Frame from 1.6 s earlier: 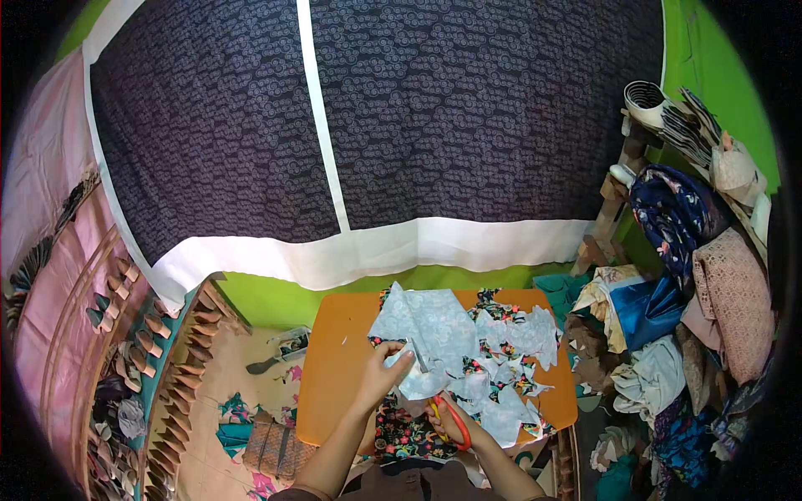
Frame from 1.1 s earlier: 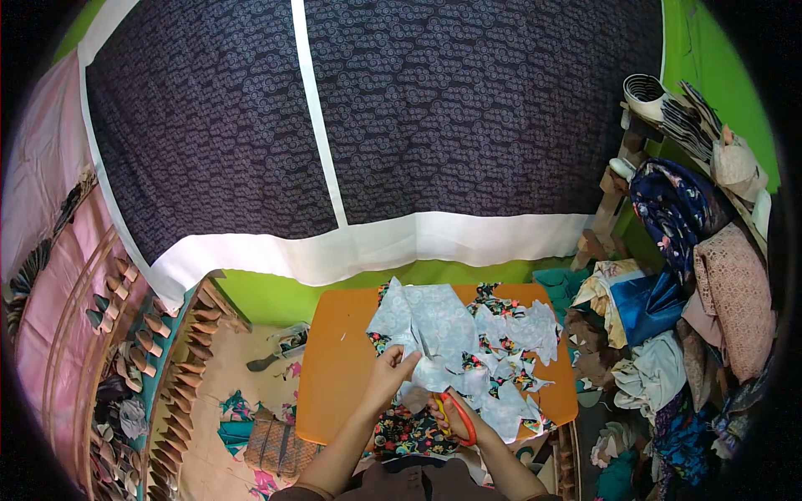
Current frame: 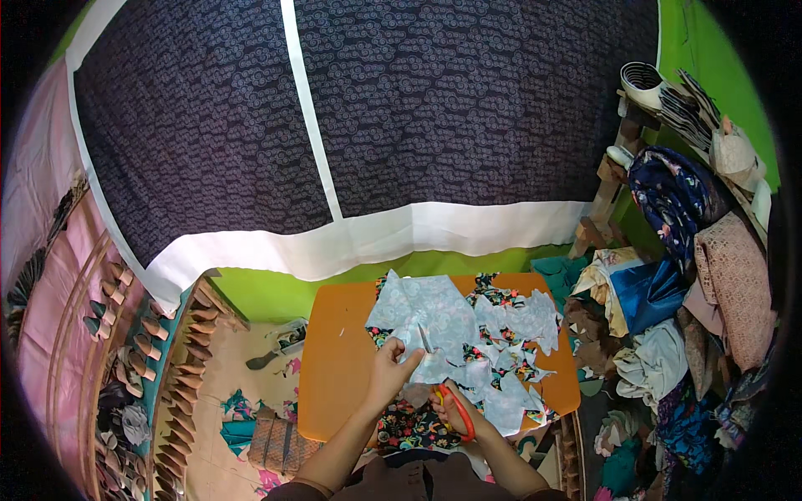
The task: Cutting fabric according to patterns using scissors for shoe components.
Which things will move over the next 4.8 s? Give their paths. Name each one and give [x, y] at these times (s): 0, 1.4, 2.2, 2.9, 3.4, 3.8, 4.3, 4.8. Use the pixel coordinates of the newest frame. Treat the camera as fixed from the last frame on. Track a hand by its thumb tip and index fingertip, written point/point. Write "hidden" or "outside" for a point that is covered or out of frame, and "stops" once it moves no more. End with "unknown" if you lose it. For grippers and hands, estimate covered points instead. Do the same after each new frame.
scissors with red and yellow handles: [442, 386] [452, 385] [470, 390] [469, 395] [466, 394] [463, 387] [472, 386] [476, 379]
pale blue-backed floral fabric piece: [424, 361] [429, 349] [448, 352] [445, 358] [442, 358] [436, 357] [445, 355] [445, 349]
left hand: [419, 350]/[405, 357] [429, 339]/[427, 338] [451, 347]/[445, 350] [444, 350]/[438, 353] [444, 354]/[438, 350] [437, 342]/[434, 341] [452, 339]/[450, 341] [447, 330]/[445, 338]
right hand: [445, 395]/[431, 393] [464, 383]/[438, 382] [479, 394]/[455, 385] [479, 397]/[452, 387] [476, 401]/[451, 384] [467, 395]/[451, 381] [478, 395]/[457, 375] [480, 387]/[461, 376]

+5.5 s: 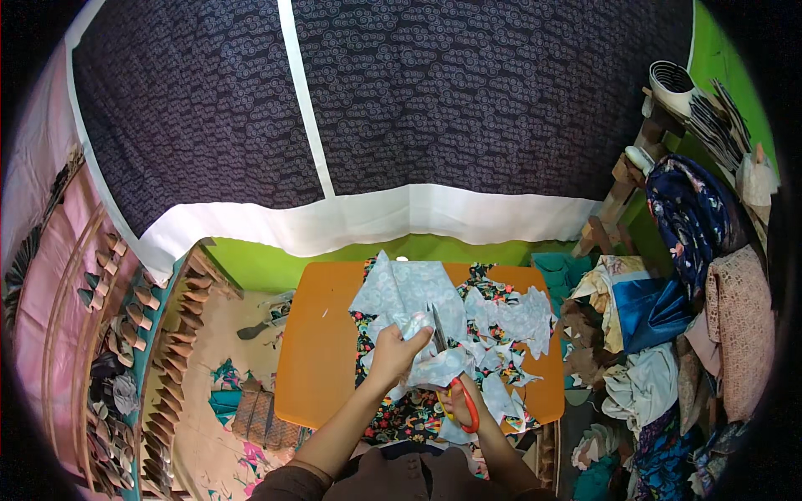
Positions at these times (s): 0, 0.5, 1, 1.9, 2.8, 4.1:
scissors with red and yellow handles: [452, 377] [445, 379] [435, 379] [449, 387] [506, 341] [519, 383]
pale blue-backed floral fabric piece: [424, 348] [416, 349] [405, 348] [400, 344] [475, 386] [491, 348]
left hand: [430, 329]/[428, 330] [420, 334]/[419, 335] [411, 334]/[410, 336] [383, 318]/[404, 321] [475, 383]/[478, 391] [497, 344]/[494, 347]
right hand: [457, 386]/[436, 377] [447, 387]/[428, 372] [441, 388]/[422, 372] [458, 362]/[444, 376] [493, 352]/[491, 330] [515, 398]/[505, 383]

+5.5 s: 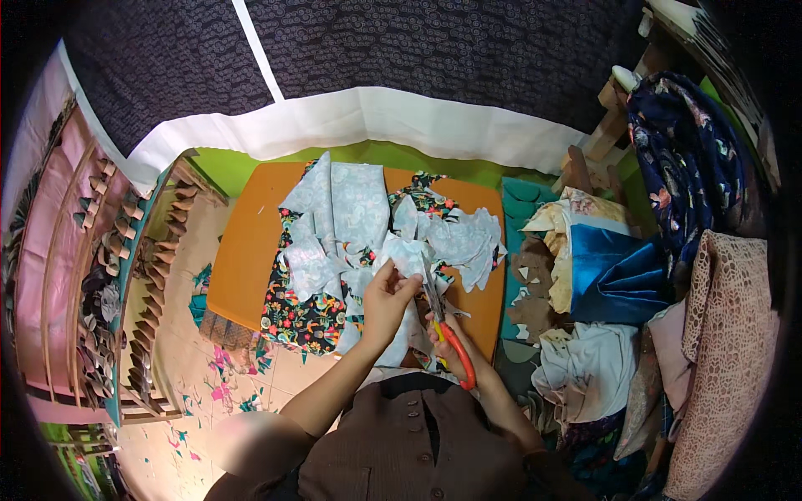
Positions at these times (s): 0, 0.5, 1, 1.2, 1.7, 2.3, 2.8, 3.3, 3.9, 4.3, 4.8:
scissors with red and yellow handles: [444, 329] [443, 331] [444, 331] [444, 331] [445, 339] [464, 335] [473, 329] [444, 321] [443, 311] [431, 321] [435, 321]
pale blue-backed floral fabric piece: [402, 273] [400, 269] [405, 267] [405, 269] [405, 267] [399, 263] [398, 266] [391, 272] [372, 257] [387, 247] [393, 248]
left hand: [419, 277]/[414, 270] [417, 279]/[403, 263] [418, 279]/[402, 265] [420, 280]/[405, 267] [419, 280]/[404, 265] [414, 275]/[397, 259] [412, 281]/[396, 263] [409, 291]/[399, 291] [386, 266]/[375, 263] [396, 256]/[383, 247] [406, 259]/[393, 246]
right hand: [440, 342]/[429, 318] [455, 332]/[428, 326] [460, 349]/[425, 321] [460, 349]/[428, 325] [465, 352]/[429, 321] [465, 321]/[457, 327] [485, 314]/[463, 318] [431, 302]/[417, 298] [451, 315]/[429, 312] [439, 343]/[420, 324] [438, 344]/[426, 336]

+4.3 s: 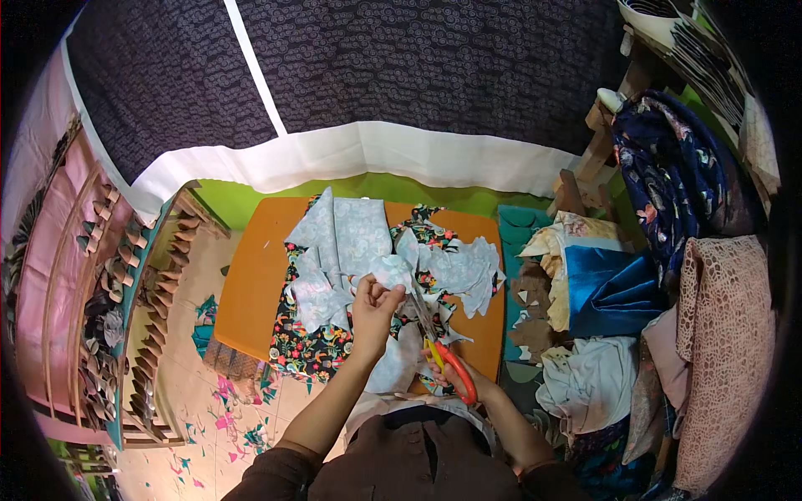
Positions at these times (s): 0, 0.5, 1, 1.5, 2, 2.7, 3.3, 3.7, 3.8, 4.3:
pale blue-backed floral fabric piece: [391, 279] [397, 279] [401, 280] [406, 284] [412, 287] [416, 286] [420, 289] [417, 293] [413, 294] [410, 290]
left hand: [400, 287]/[387, 279] [409, 290]/[396, 278] [413, 289]/[399, 277] [418, 298]/[398, 278] [422, 305]/[406, 282] [430, 310]/[412, 279] [429, 320]/[412, 284] [425, 313]/[412, 283] [421, 303]/[410, 280] [419, 295]/[410, 285]
right hand: [444, 367]/[424, 350] [443, 367]/[431, 362] [448, 366]/[437, 367] [454, 364]/[437, 371] [450, 359]/[434, 372] [456, 356]/[438, 366] [458, 356]/[438, 367] [455, 361]/[442, 370] [452, 364]/[440, 370] [442, 365]/[433, 369]

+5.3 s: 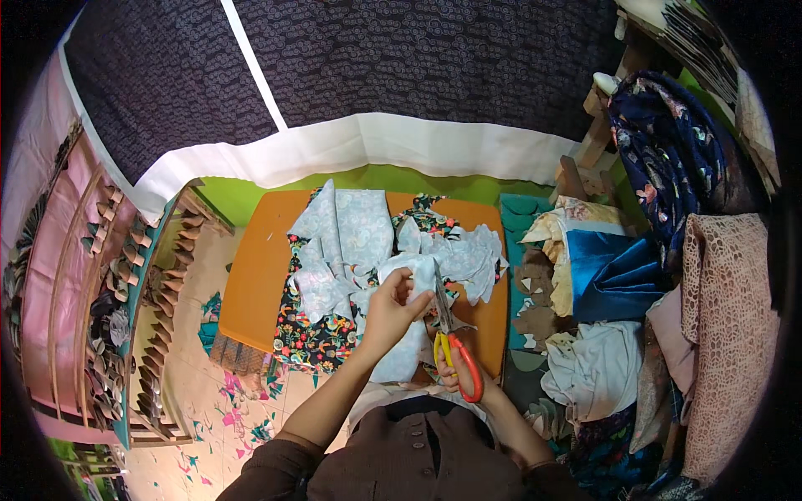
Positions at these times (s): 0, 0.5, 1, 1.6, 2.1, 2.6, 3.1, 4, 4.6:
scissors with red and yellow handles: [449, 337] [449, 338] [449, 338] [447, 342] [450, 342] [454, 344] [455, 344] [450, 354] [453, 354]
pale blue-backed floral fabric piece: [412, 277] [413, 268] [408, 266] [399, 269] [399, 270] [403, 273] [408, 280] [402, 310] [400, 313]
left hand: [430, 295]/[414, 276] [431, 300]/[409, 277] [429, 302]/[410, 279] [421, 286]/[401, 286] [425, 291]/[404, 281] [425, 294]/[407, 271] [429, 294]/[394, 250] [416, 317]/[386, 257] [414, 300]/[380, 255]
right hand: [452, 348]/[440, 361] [452, 348]/[438, 362] [454, 349]/[447, 366] [447, 358]/[439, 362] [455, 357]/[444, 364] [458, 356]/[452, 368] [458, 356]/[451, 365] [453, 366]/[450, 373] [454, 367]/[450, 372]

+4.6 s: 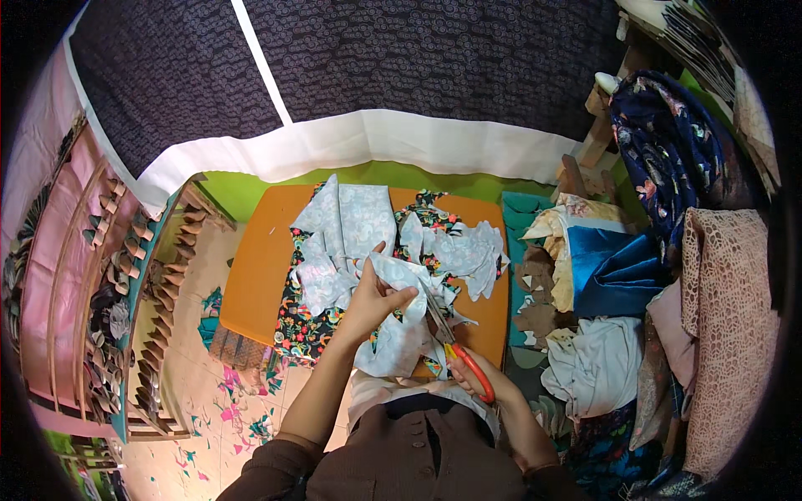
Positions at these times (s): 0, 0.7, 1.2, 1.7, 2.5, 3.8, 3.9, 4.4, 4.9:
left hand: [416, 291]/[383, 247] [412, 300]/[377, 246] [409, 307]/[376, 251] [415, 296]/[369, 254] [412, 306]/[370, 241] [418, 302]/[381, 246] [417, 302]/[380, 246] [418, 292]/[374, 244] [418, 293]/[370, 244]

